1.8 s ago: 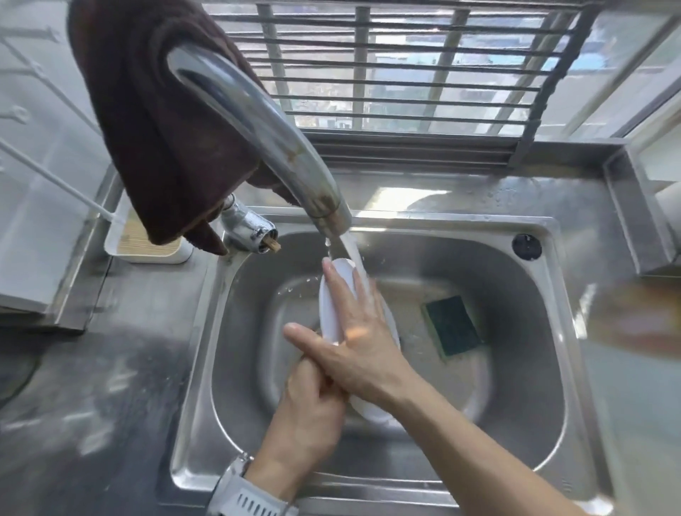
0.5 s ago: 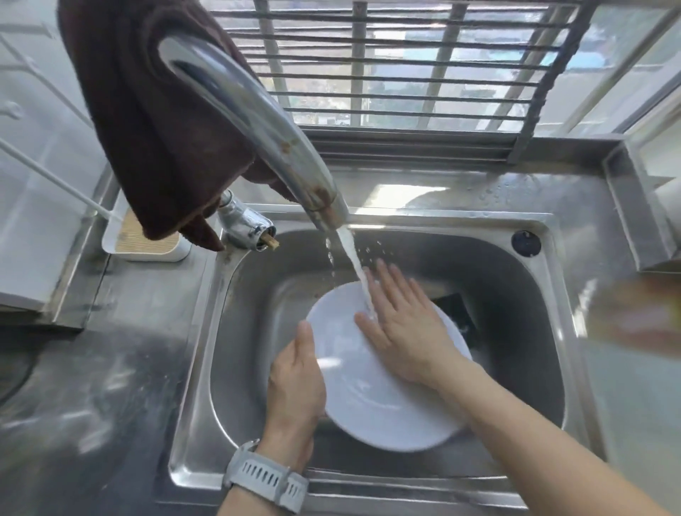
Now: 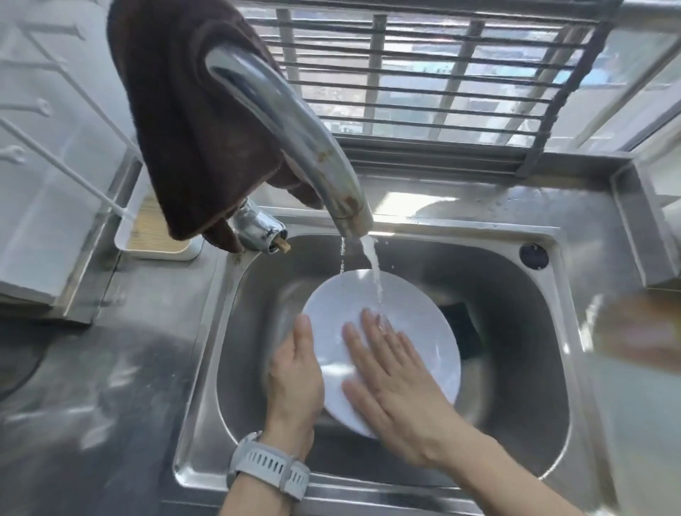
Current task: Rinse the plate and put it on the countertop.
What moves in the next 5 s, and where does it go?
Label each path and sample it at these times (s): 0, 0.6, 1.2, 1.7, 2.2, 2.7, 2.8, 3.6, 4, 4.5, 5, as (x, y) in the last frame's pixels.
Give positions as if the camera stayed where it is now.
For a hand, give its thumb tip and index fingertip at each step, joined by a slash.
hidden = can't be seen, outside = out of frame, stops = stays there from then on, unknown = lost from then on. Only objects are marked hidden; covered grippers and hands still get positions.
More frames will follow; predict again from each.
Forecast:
white plate: (381, 351) (383, 276) (384, 341) (391, 355) (342, 331) (398, 352) (416, 352) (442, 399) (452, 417) (574, 392) outside
left hand: (301, 312)/(330, 322) (349, 288)/(337, 288) (321, 346)/(333, 355) (325, 334)/(328, 325) (267, 341)/(282, 335) (313, 338)/(308, 346) (314, 334)/(307, 344) (301, 404)/(291, 420) (302, 414)/(281, 439) (436, 329)/(414, 349) outside
right hand: (348, 376)/(349, 320) (442, 317)/(455, 282) (455, 306)/(447, 316) (454, 361)/(443, 348) (412, 326)/(405, 321) (476, 356)/(492, 364) (508, 358)/(529, 370) (600, 429)/(628, 453) (620, 451)/(653, 481) outside outside

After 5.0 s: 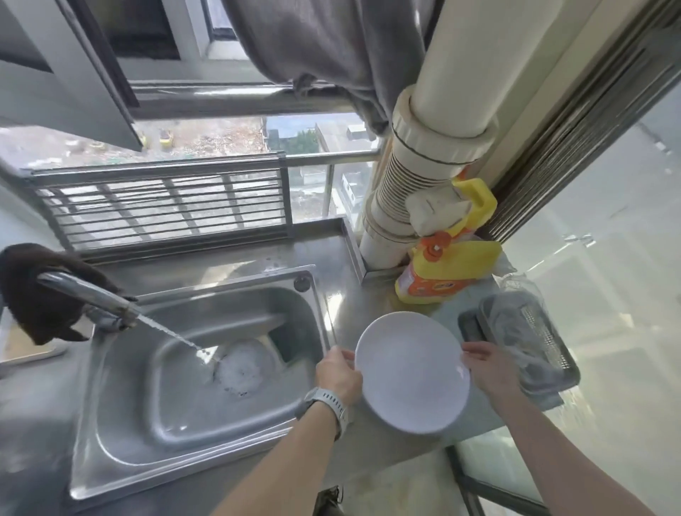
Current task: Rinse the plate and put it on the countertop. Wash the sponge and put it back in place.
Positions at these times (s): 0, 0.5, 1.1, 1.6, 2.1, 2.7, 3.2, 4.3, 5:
white plate: (412, 371) (410, 356) (389, 339) stops
green scouring sponge: (287, 340) (287, 340) (287, 340) (287, 340) (287, 340) (287, 340) (287, 340) (271, 337) (273, 249)
yellow dish soap jug: (445, 270) (445, 270) (445, 270) (445, 270) (449, 276) (342, 259) (344, 230) stops
left hand: (359, 371)/(355, 358) (364, 358)/(360, 344) (330, 343)/(326, 335) (270, 354)/(270, 349) (440, 268)/(428, 254) (312, 213)/(310, 225) (320, 233)/(329, 224) (243, 363)/(252, 352) (252, 279)/(254, 264)
right hand: (460, 360)/(460, 350) (454, 345)/(451, 335) (451, 319)/(454, 311) (494, 268)/(498, 240) (486, 260)/(474, 244) (359, 230)/(366, 222) (345, 216)/(351, 215) (271, 365)/(280, 338) (292, 249)/(274, 237)

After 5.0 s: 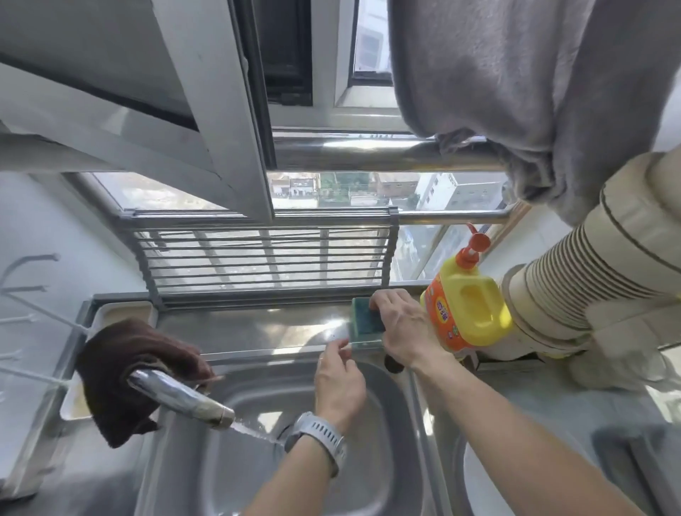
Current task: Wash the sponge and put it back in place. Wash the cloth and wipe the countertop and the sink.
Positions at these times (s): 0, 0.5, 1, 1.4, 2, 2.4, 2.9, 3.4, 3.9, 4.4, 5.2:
green scouring sponge: (367, 317) (374, 323) (382, 321) stops
dark brown cloth: (126, 375) (126, 375) (119, 357) (100, 368) (271, 462) (282, 430) (290, 452) (270, 447) (268, 451) stops
left hand: (347, 361)/(348, 338) (353, 354)/(354, 327) (88, 405)/(62, 343) (19, 446)/(15, 420) (280, 433)/(294, 440) (257, 441)/(269, 409) (243, 452)/(260, 433) (255, 462)/(256, 445) (262, 481)/(266, 474) (269, 497)/(251, 487) (247, 414)/(268, 402)
right hand: (394, 325)/(374, 308) (378, 336)/(367, 310) (157, 353)/(119, 314) (137, 334)/(115, 333) (265, 440)/(254, 441) (274, 405)/(250, 428) (236, 479)/(222, 492) (268, 464)/(270, 449) (277, 492)/(280, 454) (259, 454)/(265, 445) (250, 417)/(238, 428)

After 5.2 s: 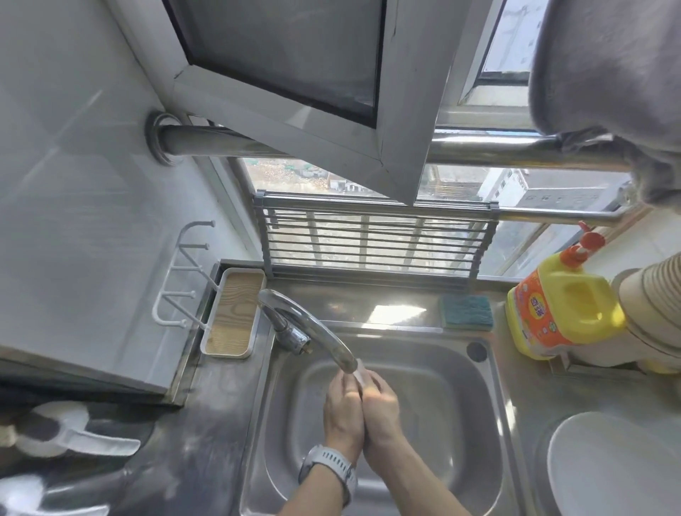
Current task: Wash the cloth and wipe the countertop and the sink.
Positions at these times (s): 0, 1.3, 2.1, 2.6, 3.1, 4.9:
white plate: (619, 473) (619, 473) (619, 473) (630, 505) hidden hidden
dark brown cloth: (362, 410) (416, 432) (499, 408) (454, 408) hidden hidden
left hand: (348, 371)/(364, 365) (378, 432)/(386, 422) (485, 412)/(462, 400) (491, 400)/(497, 378) unknown
right hand: (353, 373)/(344, 380) (438, 435)/(437, 427) (530, 403)/(538, 388) outside unknown

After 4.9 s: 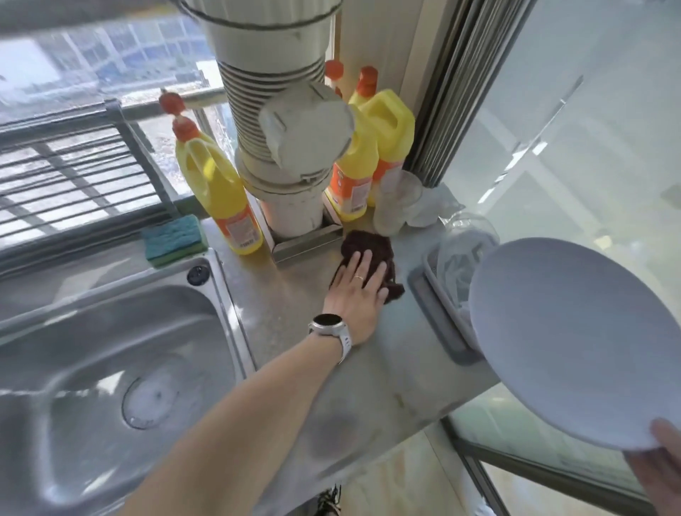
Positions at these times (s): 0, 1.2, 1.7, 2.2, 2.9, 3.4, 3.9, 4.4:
dark brown cloth: hidden hidden hidden hidden (276, 335) (280, 448) outside outside

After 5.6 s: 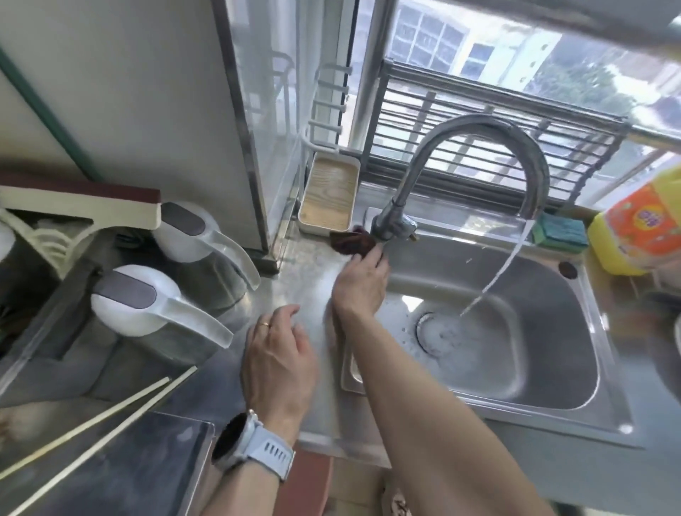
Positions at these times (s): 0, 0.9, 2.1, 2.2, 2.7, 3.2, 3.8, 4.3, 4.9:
dark brown cloth: (352, 243) (549, 351) (472, 208) (477, 226) (558, 336) (488, 351) (388, 371) (549, 337) (426, 286)
left hand: (294, 325)/(296, 307) (389, 332)/(386, 330) (392, 322)/(385, 324) (392, 323)/(385, 324) (391, 327)/(384, 328) (365, 320)/(369, 289) (368, 275)/(370, 262) (390, 319)/(389, 312) (391, 320)/(393, 314)
right hand: (359, 259)/(381, 246) (558, 333)/(548, 336) (478, 233)/(466, 205) (495, 247)/(484, 219) (574, 351)/(571, 359) (366, 324)/(357, 339) (391, 350)/(394, 374) (574, 334)/(585, 342) (459, 289)/(447, 284)

